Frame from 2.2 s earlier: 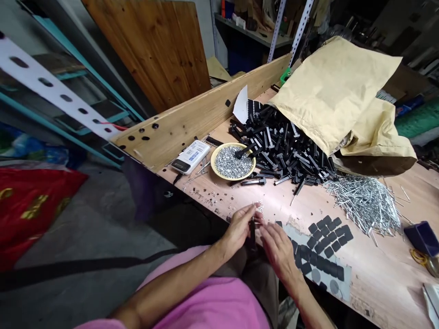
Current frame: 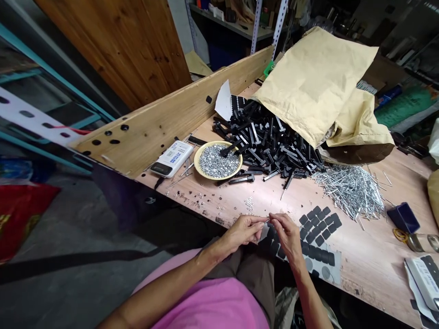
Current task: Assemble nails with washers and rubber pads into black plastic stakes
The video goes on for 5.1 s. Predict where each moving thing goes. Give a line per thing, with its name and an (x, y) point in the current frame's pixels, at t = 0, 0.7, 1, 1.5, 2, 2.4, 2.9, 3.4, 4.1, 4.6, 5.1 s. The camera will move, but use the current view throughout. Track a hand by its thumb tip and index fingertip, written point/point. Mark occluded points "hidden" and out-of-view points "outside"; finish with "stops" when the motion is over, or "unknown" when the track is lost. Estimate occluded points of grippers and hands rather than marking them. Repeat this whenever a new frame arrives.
black plastic stake with nail: (266, 222) (271, 230) (274, 234) (276, 232) (279, 232) (287, 233) (309, 235) (334, 255) (351, 238) (345, 255) hidden
left hand: (269, 223)/(271, 220) (274, 231)/(274, 236) (275, 236)/(276, 240) (273, 236)/(279, 238) (277, 234)/(282, 235) (285, 231)/(286, 229) (302, 234)/(299, 225) (270, 237)/(275, 229) (271, 235)/(273, 225) (274, 235)/(273, 223) (269, 233)/(271, 221)
right hand: (272, 220)/(267, 215) (278, 230)/(271, 228) (277, 235)/(273, 235) (280, 232)/(278, 240) (284, 233)/(279, 233) (294, 229)/(284, 238) (313, 237)/(307, 239) (331, 238)/(324, 239) (338, 234)/(329, 237) (333, 245)/(328, 248) outside/(338, 322)

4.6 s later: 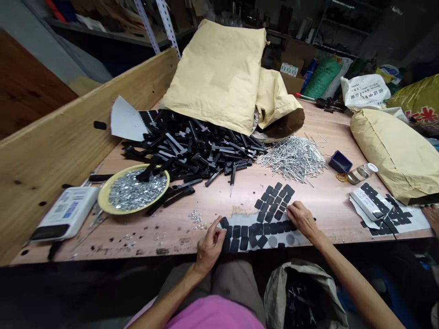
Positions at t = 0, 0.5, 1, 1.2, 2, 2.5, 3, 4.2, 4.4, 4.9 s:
black plastic stake with nail: (233, 176) (233, 176) (234, 172) (238, 171) (168, 271) (174, 263) (190, 247) (216, 219) stops
left hand: (224, 229)/(223, 218) (220, 229)/(220, 217) (213, 225)/(221, 216) (210, 217)/(220, 215) (182, 230)/(184, 232) (185, 218)/(198, 216) (197, 218)/(214, 213) (210, 222)/(221, 214) stops
right hand: (287, 209)/(286, 213) (307, 275)/(307, 269) (229, 184)/(233, 187) (236, 185)/(235, 191) (202, 206)/(199, 207) (202, 207)/(201, 209) (208, 210)/(213, 207) (219, 214)/(221, 207) (220, 213)/(222, 206) (219, 218)/(214, 216)

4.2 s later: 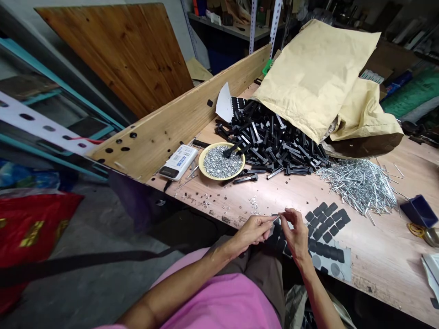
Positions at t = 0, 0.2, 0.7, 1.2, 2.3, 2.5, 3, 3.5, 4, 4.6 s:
black plastic stake with nail: (274, 219) (275, 219) (278, 223) (286, 235) outside (287, 308) (279, 222) (291, 220) (305, 233) (320, 247)
left hand: (277, 223)/(279, 217) (278, 222)/(280, 217) (278, 225)/(279, 219) (284, 241)/(285, 235) (282, 306)/(292, 303) (281, 292)/(297, 293) (273, 224)/(281, 223) (288, 223)/(292, 224) (299, 235)/(297, 234) (318, 240)/(310, 230)
right hand: (282, 218)/(285, 211) (284, 217)/(287, 212) (283, 222)/(278, 217) (287, 235)/(280, 231) (291, 314)/(285, 298) (292, 292)/(287, 288) (286, 220)/(280, 217) (293, 212)/(289, 224) (304, 223)/(302, 234) (313, 242)/(304, 237)

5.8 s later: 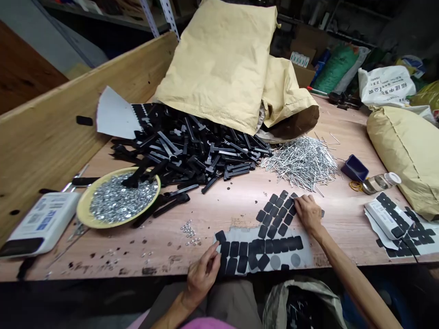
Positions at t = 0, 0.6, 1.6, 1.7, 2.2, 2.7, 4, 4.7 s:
black plastic stake with nail: (309, 207) (297, 223) hidden hidden hidden hidden hidden hidden
bunch of black plastic stakes: hidden hidden hidden hidden hidden (203, 197) (211, 200) (205, 200)
left hand: (217, 256)/(217, 244) (216, 256)/(219, 243) (214, 257)/(221, 241) (212, 257)/(220, 241) (210, 232)/(220, 220) (208, 192)/(217, 195) unknown
right hand: (290, 209)/(287, 212) (283, 213)/(282, 215) (296, 267)/(292, 264) (264, 214)/(262, 216) (242, 176)/(241, 178) (231, 183)/(229, 180) (222, 185)/(225, 190) (228, 194)/(229, 187)

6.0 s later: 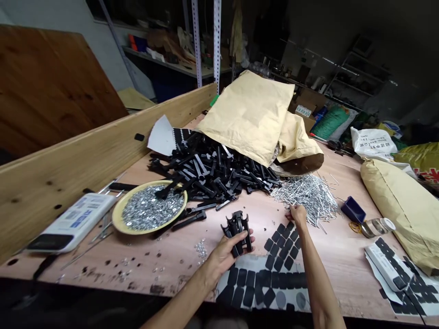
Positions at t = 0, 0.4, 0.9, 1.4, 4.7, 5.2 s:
bunch of black plastic stakes: (237, 232) (240, 237) (232, 246) (241, 269) hidden hidden
silver nail: (291, 207) (280, 219) (250, 259) hidden hidden hidden
left hand: (250, 231)/(249, 230) (251, 236)/(251, 234) (248, 252)/(247, 245) (255, 300)/(254, 275) unknown
right hand: (289, 206)/(286, 208) (277, 224)/(284, 207) (247, 265)/(252, 244) (304, 286)/(317, 266) unknown

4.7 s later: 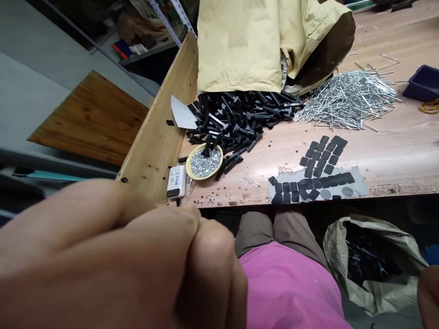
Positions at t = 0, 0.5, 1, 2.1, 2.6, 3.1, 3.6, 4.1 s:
bunch of black plastic stakes: hidden hidden (271, 163) (266, 166) (265, 166) (250, 161) (203, 163) (227, 168)

